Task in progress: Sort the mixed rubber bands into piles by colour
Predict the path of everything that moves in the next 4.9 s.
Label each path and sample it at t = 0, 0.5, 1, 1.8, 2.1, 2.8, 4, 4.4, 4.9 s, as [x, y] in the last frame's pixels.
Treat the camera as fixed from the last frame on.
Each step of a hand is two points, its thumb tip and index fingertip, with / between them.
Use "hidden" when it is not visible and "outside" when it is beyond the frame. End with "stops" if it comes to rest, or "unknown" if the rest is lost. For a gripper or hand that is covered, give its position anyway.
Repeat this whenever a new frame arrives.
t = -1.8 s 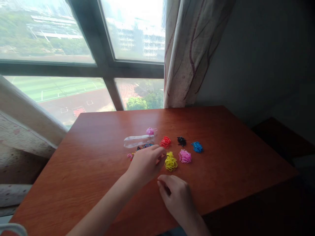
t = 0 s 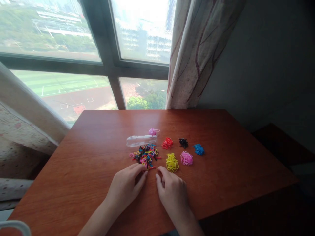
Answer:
red rubber band: [153, 168] [153, 168] [151, 171] [151, 171] [151, 171] [156, 159] hidden hidden hidden
left hand: [145, 172]/[148, 173] [145, 172]/[148, 172] [144, 172]/[147, 173] [145, 172]/[148, 170] [145, 171]/[147, 172] [152, 159]/[153, 160] [141, 160]/[143, 158] [138, 166]/[142, 160] [138, 167]/[141, 165]
right hand: [160, 175]/[157, 170] [158, 173]/[155, 169] [158, 174]/[155, 176] [157, 175]/[154, 175] [158, 175]/[154, 175] [159, 176]/[153, 174] [156, 176]/[153, 171] [153, 171]/[151, 167] [156, 171]/[152, 170]

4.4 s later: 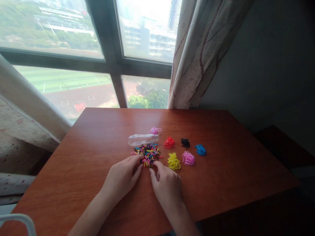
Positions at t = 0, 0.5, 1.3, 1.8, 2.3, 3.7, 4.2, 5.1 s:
black rubber band: [152, 167] [153, 167] [185, 147] [187, 142] hidden hidden hidden hidden
pink rubber band: hidden hidden hidden hidden [148, 165] [147, 166] [149, 167] [159, 165]
left hand: [139, 165]/[144, 159] [140, 166]/[143, 164] [137, 164]/[141, 162] [135, 163]/[137, 162] [136, 165]/[138, 166] stops
right hand: [154, 170]/[153, 166] [157, 170]/[153, 169] [188, 149]/[187, 149] [190, 143]/[189, 143] [164, 168]/[161, 168] [153, 171]/[150, 171] [153, 171]/[150, 171] [163, 170]/[160, 169]

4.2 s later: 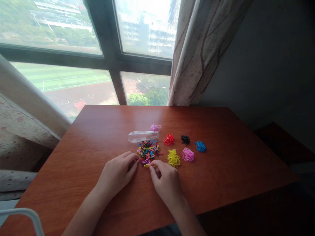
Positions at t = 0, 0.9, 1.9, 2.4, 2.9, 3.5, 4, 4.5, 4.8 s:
pink rubber band: [149, 163] [159, 161] [187, 156] hidden hidden hidden hidden hidden hidden
yellow rubber band: [147, 166] [150, 170] [150, 170] [150, 170] [150, 170] [150, 170] [150, 170] [152, 171] [151, 166]
left hand: [137, 161]/[140, 161] [137, 162]/[140, 162] [137, 162]/[140, 162] [137, 164]/[142, 164] [139, 164]/[142, 164] [138, 163]/[141, 162] [142, 169]/[145, 170] [146, 172]/[152, 171] [148, 167]/[150, 167]
right hand: [154, 167]/[150, 168] [163, 166]/[160, 165] [190, 160]/[189, 158] [159, 172]/[154, 172] [158, 173]/[154, 172] [159, 173]/[154, 172] [159, 173]/[153, 172] stops

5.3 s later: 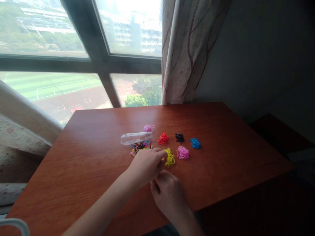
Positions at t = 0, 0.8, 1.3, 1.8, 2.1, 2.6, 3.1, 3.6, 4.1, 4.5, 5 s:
yellow rubber band: [142, 173] [140, 173] [140, 173] [140, 173] [140, 173] [140, 173] [140, 173] [140, 173] [140, 173] [141, 173] [160, 165]
pink rubber band: [145, 165] [145, 165] [145, 166] [146, 167] [178, 159] hidden hidden hidden hidden hidden hidden
left hand: [163, 160]/[163, 163] [135, 168]/[137, 168] [134, 173]/[136, 173] [134, 172]/[136, 173] [133, 173]/[136, 174] [134, 173]/[136, 174] [134, 173]/[136, 174] [134, 173]/[136, 174] [134, 175]/[137, 175] [136, 175]/[139, 176] [154, 166]/[156, 169]
right hand: [156, 181]/[153, 183] [153, 179]/[149, 180] [150, 169]/[148, 169] [153, 168]/[150, 170] [181, 163]/[180, 163] [192, 161]/[191, 161] [190, 164]/[189, 163] [190, 166]/[187, 162] [165, 177]/[159, 178] [157, 177]/[151, 177] [158, 182]/[154, 186]

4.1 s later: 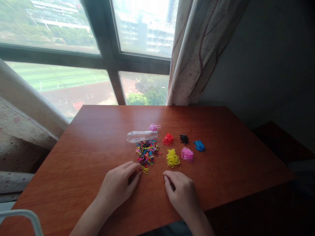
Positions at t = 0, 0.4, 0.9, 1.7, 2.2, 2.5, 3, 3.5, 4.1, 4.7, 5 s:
yellow rubber band: [145, 171] [146, 171] [165, 164] hidden hidden hidden hidden hidden hidden hidden hidden
yellow rubber band: hidden hidden hidden hidden [144, 168] [144, 168] [144, 168] [144, 168] [145, 171] [175, 158] hidden
left hand: [139, 173]/[141, 173] [141, 172]/[143, 173] [159, 164]/[160, 168] [146, 163]/[148, 165] [139, 170]/[140, 170] stops
right hand: [169, 176]/[163, 177] [161, 175]/[155, 176] [162, 181]/[158, 184] [161, 180]/[156, 182] [158, 176]/[154, 176] [151, 171]/[147, 171] [152, 171]/[149, 174] [153, 173]/[149, 174] [151, 173]/[148, 176] [180, 161]/[178, 161] [170, 168]/[166, 169]

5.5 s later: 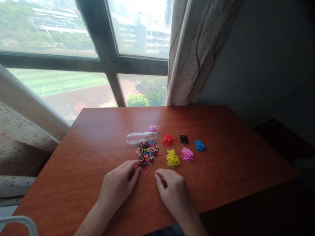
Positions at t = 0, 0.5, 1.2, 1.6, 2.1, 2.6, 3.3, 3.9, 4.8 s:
red rubber band: [147, 172] [148, 170] [166, 145] [167, 137] hidden hidden hidden hidden hidden
black rubber band: hidden hidden hidden hidden hidden hidden [143, 165] [145, 168] [149, 166]
left hand: [138, 169]/[140, 165] [143, 173]/[144, 176] [161, 145]/[161, 148] [164, 139]/[162, 142] [148, 152]/[148, 152] [138, 168]/[139, 168] [138, 169]/[139, 169] [139, 170]/[140, 169] [140, 170]/[141, 169]
right hand: [160, 175]/[156, 177] [160, 175]/[155, 178] [159, 177]/[155, 179] [160, 178]/[154, 179] [158, 177]/[154, 180] [155, 167]/[153, 166] [148, 168]/[144, 169] [151, 171]/[148, 171] [155, 169]/[152, 173]

